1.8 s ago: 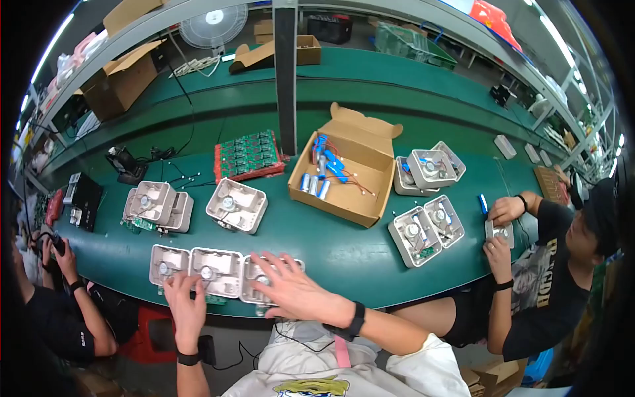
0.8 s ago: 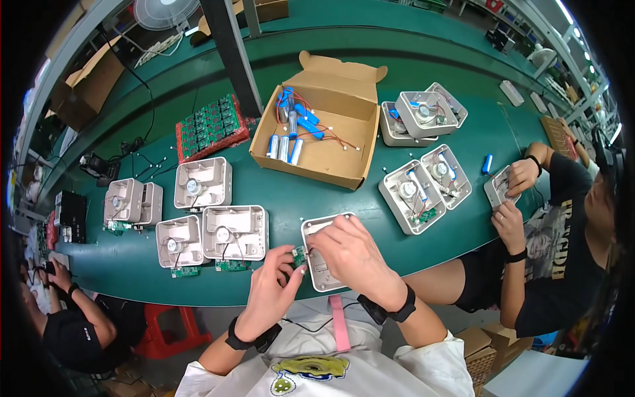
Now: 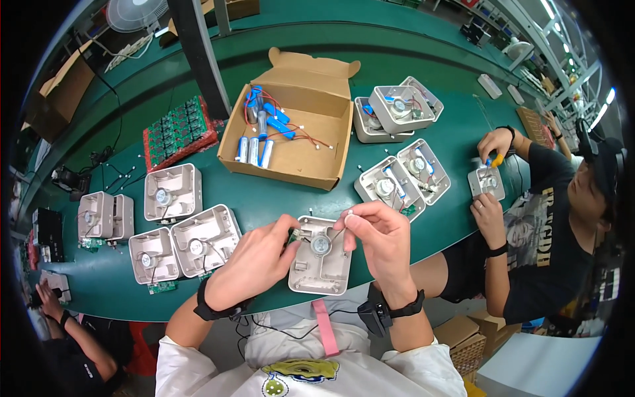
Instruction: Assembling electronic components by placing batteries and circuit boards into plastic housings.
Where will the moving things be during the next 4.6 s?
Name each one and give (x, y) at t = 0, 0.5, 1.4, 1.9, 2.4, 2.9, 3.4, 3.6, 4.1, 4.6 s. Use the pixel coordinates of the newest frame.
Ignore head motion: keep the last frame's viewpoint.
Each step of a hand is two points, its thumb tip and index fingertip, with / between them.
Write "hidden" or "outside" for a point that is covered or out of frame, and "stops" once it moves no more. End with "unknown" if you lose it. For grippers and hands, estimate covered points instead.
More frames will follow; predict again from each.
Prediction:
blue battery with wire lead: (281, 128) (281, 128) (281, 128) (281, 128) (281, 128) (281, 128) (281, 128) (281, 128) (294, 152) (324, 209)
right hand: (350, 219)/(344, 213) (349, 225)/(342, 222) (354, 223)/(352, 218) (313, 235)/(317, 235) (315, 237)/(318, 238) (313, 234)/(314, 235) (338, 152)/(336, 140) (310, 123)/(310, 115) (318, 102)/(318, 100) (379, 174)/(364, 167)

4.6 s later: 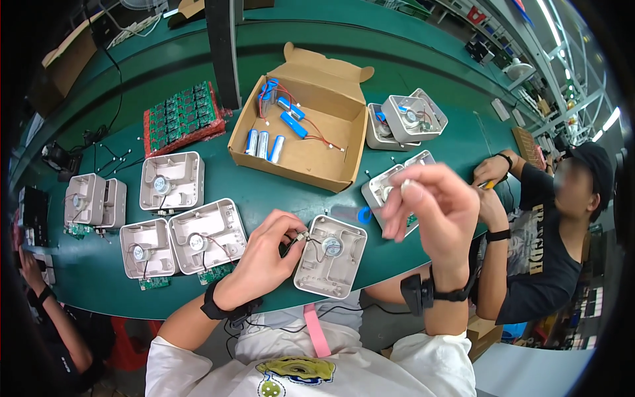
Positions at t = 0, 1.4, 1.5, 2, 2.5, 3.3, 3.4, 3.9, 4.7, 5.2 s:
white plastic housing with speaker: (330, 257) (330, 257) (330, 257) (330, 257) (330, 257) (335, 256) (334, 256) (371, 224) (407, 193) (407, 193)
white plastic housing with speaker: (207, 235) (207, 235) (207, 235) (207, 235) (207, 235) (207, 235) (207, 235) (207, 235) (223, 242) (282, 246)
white plastic housing with speaker: (149, 249) (149, 249) (149, 249) (149, 249) (149, 249) (149, 249) (149, 249) (149, 249) (149, 249) (200, 246)
small green circuit board: (297, 238) (309, 237) (308, 238) (299, 242) (295, 239) (326, 282) (328, 283) (363, 258) (413, 215) (413, 215)
small green circuit board: (214, 274) (214, 274) (214, 274) (214, 274) (214, 274) (214, 274) (214, 274) (214, 274) (214, 274) (257, 273)
blue battery with wire lead: (352, 213) hidden hidden hidden (354, 231) (348, 239) (340, 241) (378, 210) (414, 174) (414, 174)
left hand: (301, 244)/(303, 229) (307, 242)/(306, 231) (305, 243)/(304, 233) (301, 246)/(303, 234) (302, 245)/(305, 230) (319, 279)/(313, 275) (316, 279)/(312, 275) (292, 284)/(299, 272) (216, 291)/(220, 270) (221, 276)/(223, 259)
right hand: (407, 184)/(393, 175) (318, 245)/(322, 242) (322, 241)/(326, 238) (316, 240)/(320, 237) (351, 239)/(353, 216) (313, 302)/(354, 239) (314, 300)/(349, 239) (359, 250)/(381, 205) (268, 277)/(241, 260) (298, 291)/(305, 279)

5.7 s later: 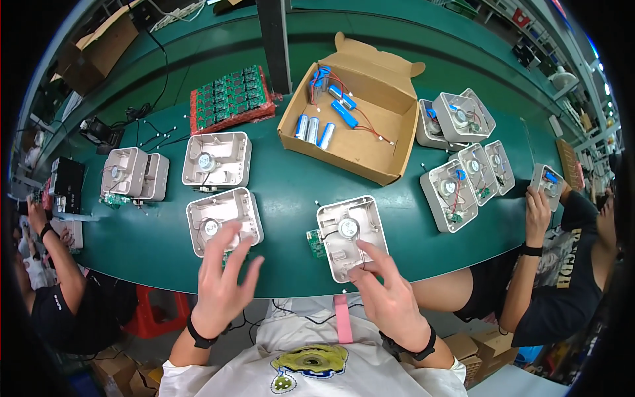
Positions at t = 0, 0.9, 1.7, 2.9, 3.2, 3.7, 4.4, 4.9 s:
white plastic housing with speaker: (352, 238) (374, 244) stops
small green circuit board: (316, 243) (347, 212) (349, 222) (342, 225) stops
blue battery with wire lead: (342, 97) (342, 97) (342, 97) (342, 97) (342, 97) (363, 119) (397, 250) (395, 229)
left hand: (251, 256)/(251, 239) (345, 218)/(341, 209) (347, 231)/(346, 221) (341, 227)/(342, 219) (341, 227)/(341, 220) stops
right hand: (353, 281)/(359, 274) (408, 214)/(402, 213) (362, 228)/(362, 233) (396, 181)/(397, 173) (375, 134)/(375, 125) (393, 120)/(384, 112) (432, 230)/(428, 217) (421, 206)/(411, 195)

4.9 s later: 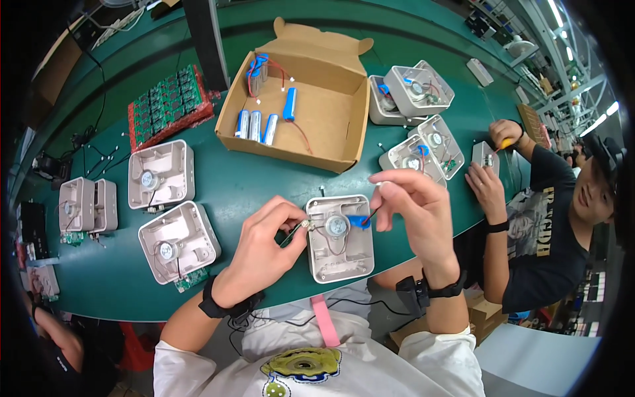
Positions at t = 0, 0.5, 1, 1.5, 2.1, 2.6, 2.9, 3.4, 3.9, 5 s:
white plastic housing with speaker: (340, 238) (340, 238) (340, 238) (340, 238) (340, 238) (340, 238) (340, 238) (340, 238) (337, 235) (389, 189)
white plastic housing with speaker: (179, 241) (179, 241) (179, 241) (179, 241) (179, 241) (179, 241) (179, 241) (179, 241) (179, 241) (216, 251)
small green circuit board: (300, 227) (303, 224) (307, 226) (306, 226) (306, 226) (303, 232) (316, 261) (335, 266) (353, 262) (394, 213)
small green circuit board: (192, 280) (192, 280) (192, 280) (192, 280) (192, 280) (192, 280) (192, 280) (192, 280) (192, 280) (204, 287)
blue battery with wire lead: (358, 221) (357, 241) hidden hidden (357, 218) (349, 234) (348, 228) (346, 222) (343, 217) (393, 175)
left hand: (301, 230)/(301, 220) (304, 225)/(303, 216) (306, 231)/(305, 222) (304, 229)/(302, 222) (301, 232)/(301, 224) (304, 234)/(306, 223) (306, 236)/(301, 229) (316, 253)/(304, 255) (327, 286)/(339, 265) (183, 250)/(181, 237)
right hand: (383, 190)/(370, 180) (351, 217)/(351, 218) (320, 231)/(327, 234) (318, 230)/(325, 233) (312, 230)/(319, 227) (338, 227)/(343, 213) (341, 209)/(347, 202) (327, 194)/(341, 182) (338, 284)/(354, 240) (393, 252)/(395, 236)

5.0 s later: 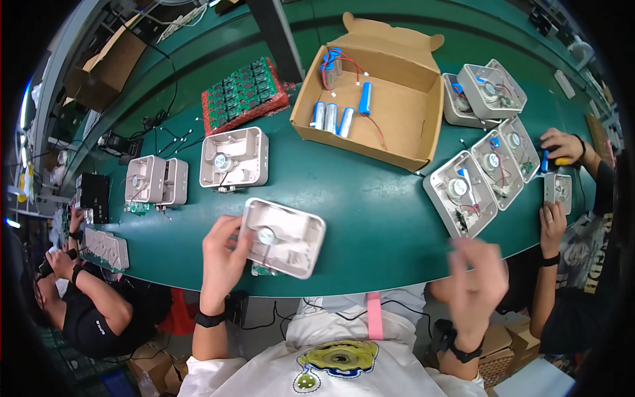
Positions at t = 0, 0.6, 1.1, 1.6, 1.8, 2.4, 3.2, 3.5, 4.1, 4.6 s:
white plastic housing with speaker: (282, 237) (378, 257) (387, 249) stops
small green circuit board: (264, 269) (347, 243) (351, 233) (357, 226) (361, 228) (361, 230) (358, 232) (356, 226) (363, 222) (361, 218)
blue battery with wire lead: (365, 98) (365, 98) (365, 98) (365, 98) (365, 98) (365, 98) (365, 98) (365, 98) (365, 98) (419, 150)
left hand: (249, 232)/(249, 219) (349, 206)/(353, 196) (349, 243)/(356, 226) (355, 234)/(357, 223) (357, 234)/(359, 224) (361, 236)/(368, 223) (356, 235)/(367, 221) (357, 230)/(366, 216) (364, 228)/(373, 219) (358, 225)/(368, 215)
right hand: (454, 262)/(458, 246) (381, 245)/(375, 233) (418, 220)/(410, 213) (410, 226)/(401, 229) (381, 233)/(384, 235) (380, 232)/(381, 234) (382, 231)/(381, 231) (382, 227)/(380, 225) (392, 127)/(378, 124) (440, 89)/(425, 85)

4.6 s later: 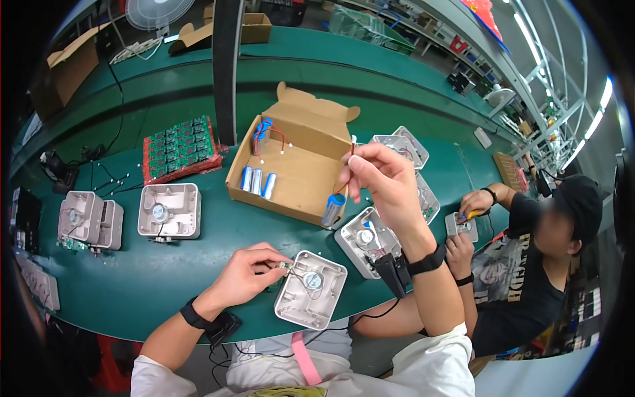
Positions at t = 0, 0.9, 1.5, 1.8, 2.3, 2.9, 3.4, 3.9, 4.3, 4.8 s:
small green circuit board: (285, 266) (285, 267) (286, 267) (287, 270) (284, 272) (281, 273) (288, 300) (315, 318) hidden hidden
blue battery with wire lead: (333, 208) (336, 273) (328, 276) (326, 271) (323, 265) (324, 267) (325, 269) (322, 278) (316, 274) (324, 263)
left hand: (282, 273)/(290, 264) (284, 272)/(291, 263) (287, 272)/(293, 262) (286, 274)/(293, 262) (283, 276)/(292, 260) (281, 275)/(289, 263) (284, 279)/(281, 275) (303, 313)/(293, 316) (305, 322)/(306, 318) (282, 315)/(294, 305)
right hand: (353, 162)/(342, 158) (364, 249)/(354, 249) (341, 265)/(340, 263) (301, 274)/(303, 270) (302, 275)/(301, 275) (312, 272)/(309, 263) (312, 324)/(334, 285) (292, 331)/(332, 286) (299, 324)/(325, 282) (313, 314)/(328, 266)

